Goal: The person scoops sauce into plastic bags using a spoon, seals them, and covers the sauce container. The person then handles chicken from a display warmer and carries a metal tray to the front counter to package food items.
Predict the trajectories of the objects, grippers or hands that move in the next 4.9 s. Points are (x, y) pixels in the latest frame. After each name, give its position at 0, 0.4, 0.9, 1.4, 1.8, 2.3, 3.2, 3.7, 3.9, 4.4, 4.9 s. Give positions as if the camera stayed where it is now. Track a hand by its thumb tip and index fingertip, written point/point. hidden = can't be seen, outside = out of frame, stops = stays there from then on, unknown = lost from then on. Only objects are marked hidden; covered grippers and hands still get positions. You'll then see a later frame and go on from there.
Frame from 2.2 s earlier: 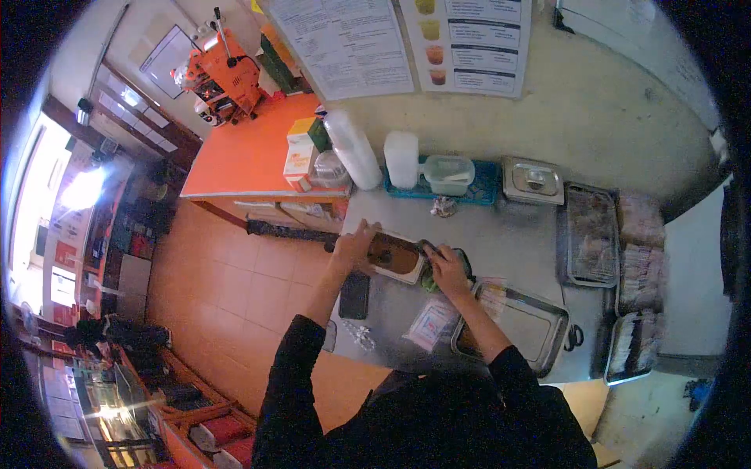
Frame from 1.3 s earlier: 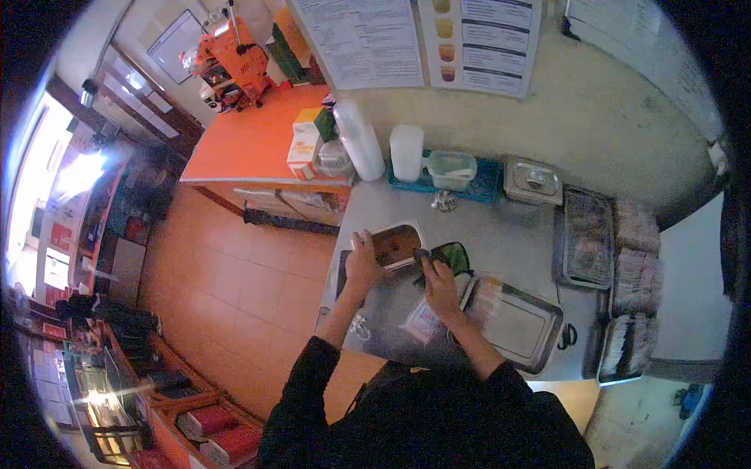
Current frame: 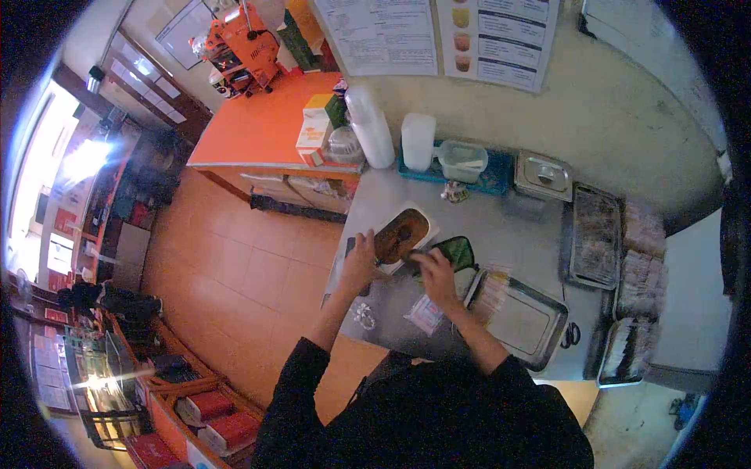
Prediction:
steel sauce container: (400, 238) (400, 239) (403, 237) (402, 236) (397, 223) (397, 224) (392, 220) (392, 220) (392, 220) (384, 232) (388, 229)
steel container lid: (543, 175) (543, 175) (543, 175) (543, 175) (543, 175) (543, 175) (543, 175) (537, 173) (515, 171) (392, 212) (392, 221)
green and black cloth: (446, 254) (443, 257) (447, 254) (444, 245) (461, 242) (444, 247) (447, 255) stops
sauce spoon: (400, 238) (401, 238) (403, 236) (403, 233) (399, 223) (387, 220) (393, 227) (403, 229) (396, 227) hidden hidden
left hand: (388, 280)/(368, 230) (383, 276)/(369, 230) (391, 278)/(369, 229) (383, 268)/(368, 225) (368, 249)/(370, 204) (364, 226)/(390, 190) (375, 227)/(375, 221) (424, 259)/(425, 246) (423, 256)/(420, 241) (394, 262)/(381, 249) (393, 257)/(379, 237)
right hand: (420, 268)/(416, 256) (419, 280)/(413, 266) (430, 271)/(422, 255) (448, 231)/(440, 215) (462, 218)/(467, 213) (446, 256)/(446, 239) (535, 196)/(538, 193) (551, 175)/(553, 171) (531, 168)/(537, 165) (389, 214)/(400, 208) (408, 203)/(411, 199)

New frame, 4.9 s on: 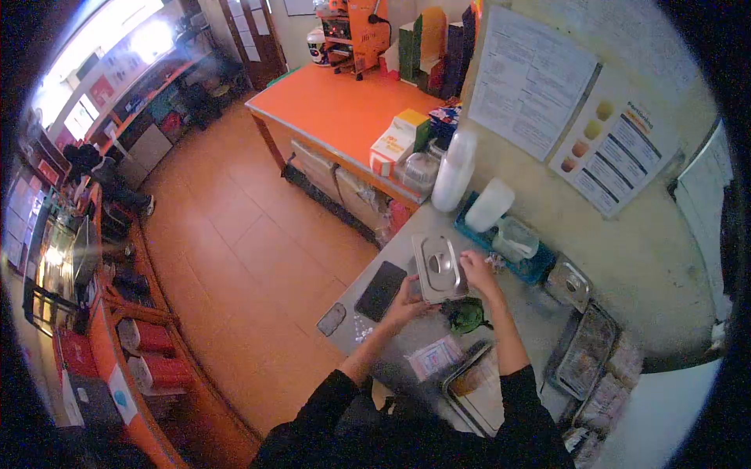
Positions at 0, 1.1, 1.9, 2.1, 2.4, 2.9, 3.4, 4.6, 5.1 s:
steel sauce container: (432, 273) (154, 252) (70, 286) (69, 293) (65, 292) (61, 275) (58, 269) (58, 274) (58, 275)
steel container lid: (439, 267) (149, 249) (73, 290) (72, 298) (68, 296) (64, 279) (61, 272) (59, 278) (60, 279)
sliding glass door with plastic-wrapped handle: hidden (53, 273) (53, 273) (53, 273) (50, 275) (52, 258) (52, 247) stops
left hand: (429, 302)/(422, 277) (135, 283)/(140, 267) (78, 290)/(75, 299) (76, 294)/(76, 305) (70, 291)/(71, 304) (66, 277)/(66, 287) (64, 271)/(63, 278) stops
right hand: (460, 258)/(462, 254) (161, 227)/(164, 234) (62, 284)/(64, 282) (56, 292)/(57, 290) (57, 291)/(55, 291) (59, 268)/(57, 267) (57, 256)/(57, 255) stops

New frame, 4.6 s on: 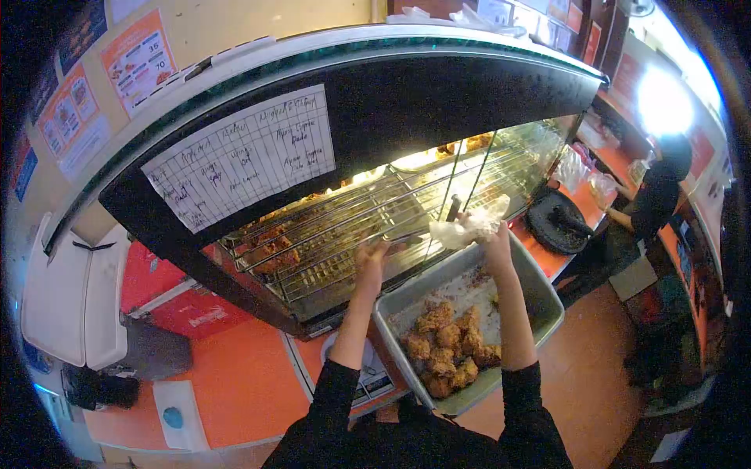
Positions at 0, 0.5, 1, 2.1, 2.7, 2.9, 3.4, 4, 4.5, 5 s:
steel sauce container: (399, 230) (401, 221) (397, 222) (404, 216) (400, 211) (399, 209) (401, 214) (401, 208) (397, 208) (387, 220)
steel container lid: (395, 216) (397, 209) (394, 210) (400, 204) (396, 199) (395, 198) (397, 201) (397, 198) (393, 199) (383, 210)
left hand: (387, 243)/(376, 227) (399, 237)/(391, 226) (378, 237)/(378, 230) (394, 238)/(385, 229) (398, 234)/(388, 225) (399, 235)/(389, 228) (428, 239)/(386, 235) (391, 234)/(391, 235) (401, 237)/(394, 233) (381, 247)/(373, 241)

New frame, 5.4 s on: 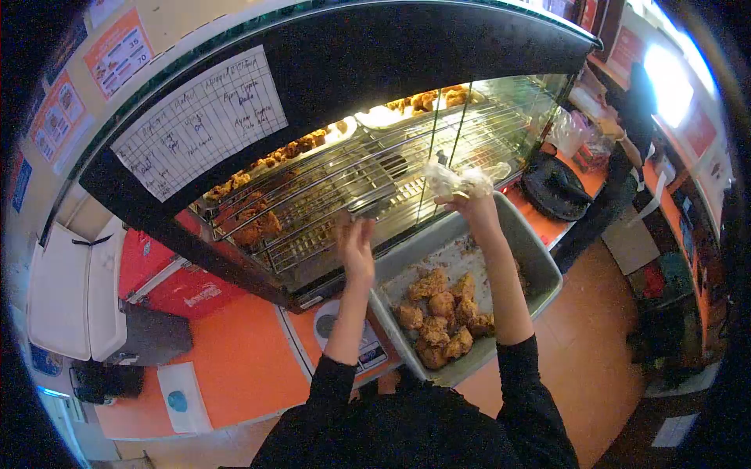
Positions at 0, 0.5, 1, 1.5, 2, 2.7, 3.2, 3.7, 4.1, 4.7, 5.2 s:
left hand: (359, 227)/(355, 220) (406, 182)/(406, 168) (388, 154)/(380, 141) (401, 166)/(396, 151) (401, 169)/(417, 168) (401, 179)/(415, 179) (408, 182)/(399, 174) (406, 177)/(399, 171) (397, 233)/(374, 223) (379, 207)/(341, 194) (391, 194)/(343, 183)
right hand: (467, 178)/(447, 176) (463, 183)/(450, 176) (453, 188)/(446, 174) (464, 182)/(448, 173) (461, 184)/(447, 174) (462, 183)/(447, 174) (463, 182)/(448, 173) (463, 182)/(448, 174) (465, 179)/(448, 173) (458, 187)/(446, 174) (463, 183)/(447, 173)

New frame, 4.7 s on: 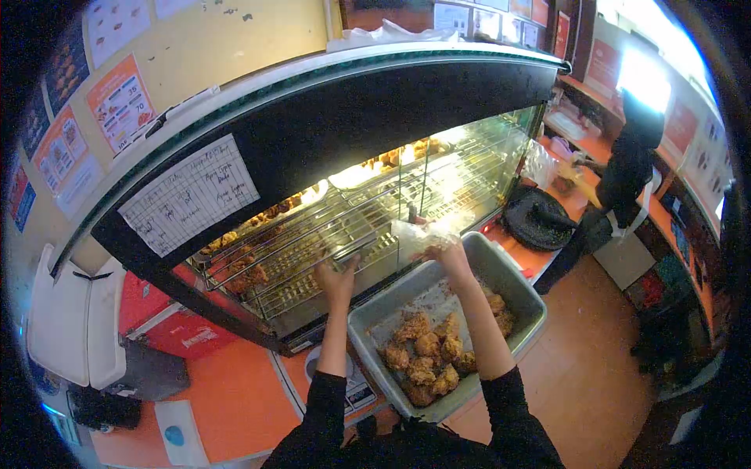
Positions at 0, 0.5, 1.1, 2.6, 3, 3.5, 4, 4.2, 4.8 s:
steel sauce container: (345, 234) (343, 234) (347, 230) (287, 278) (287, 278) (287, 278) hidden hidden hidden
steel container lid: (341, 225) (340, 225) (343, 220) (277, 274) (277, 274) (277, 274) hidden hidden hidden
sliding glass door with plastic-wrapped handle: (452, 191) (452, 192) (454, 190) (328, 251) (320, 255) (306, 258) (300, 279) (300, 279) hidden
left hand: (358, 257)/(323, 246) (370, 244)/(326, 235) (368, 242)/(324, 233) (253, 368)/(245, 350) (245, 349)/(239, 328) (224, 373)/(220, 355) outside outside outside
right hand: (428, 235)/(417, 223) (432, 231)/(418, 222) (429, 235)/(417, 223) (286, 323)/(279, 319) (260, 325)/(272, 311) (254, 334)/(257, 316) (256, 414)/(258, 406) outside outside

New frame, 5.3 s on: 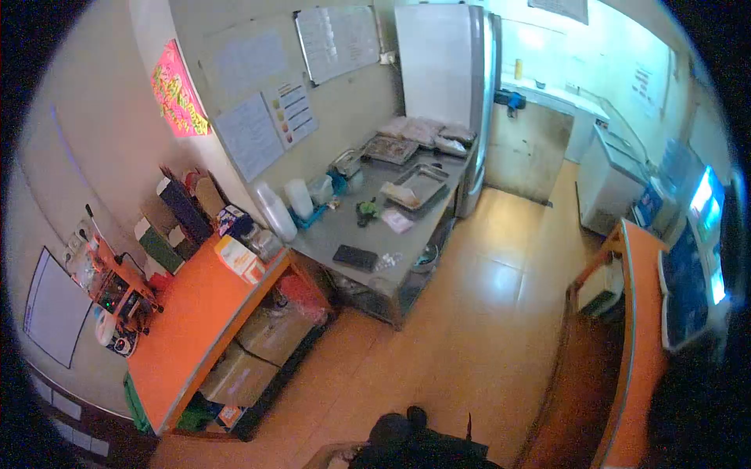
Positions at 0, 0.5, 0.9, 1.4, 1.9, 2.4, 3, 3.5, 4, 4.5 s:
left hand: (364, 430)/(362, 431) (391, 293)/(389, 298) (411, 230)/(410, 230) (428, 227)/(425, 226) (421, 248)/(414, 253) (405, 231)/(386, 235) (408, 228)/(385, 224) (403, 213)/(380, 211) (406, 216)/(387, 210) (395, 205)/(380, 206)
right hand: (463, 409)/(466, 413) (499, 319)/(502, 327) (463, 205)/(466, 198) (442, 169)/(444, 164) (402, 176)/(397, 175) (395, 184)/(393, 185) (413, 216)/(403, 215) (390, 194)/(388, 193) (403, 223)/(396, 221) (393, 200)/(394, 199)

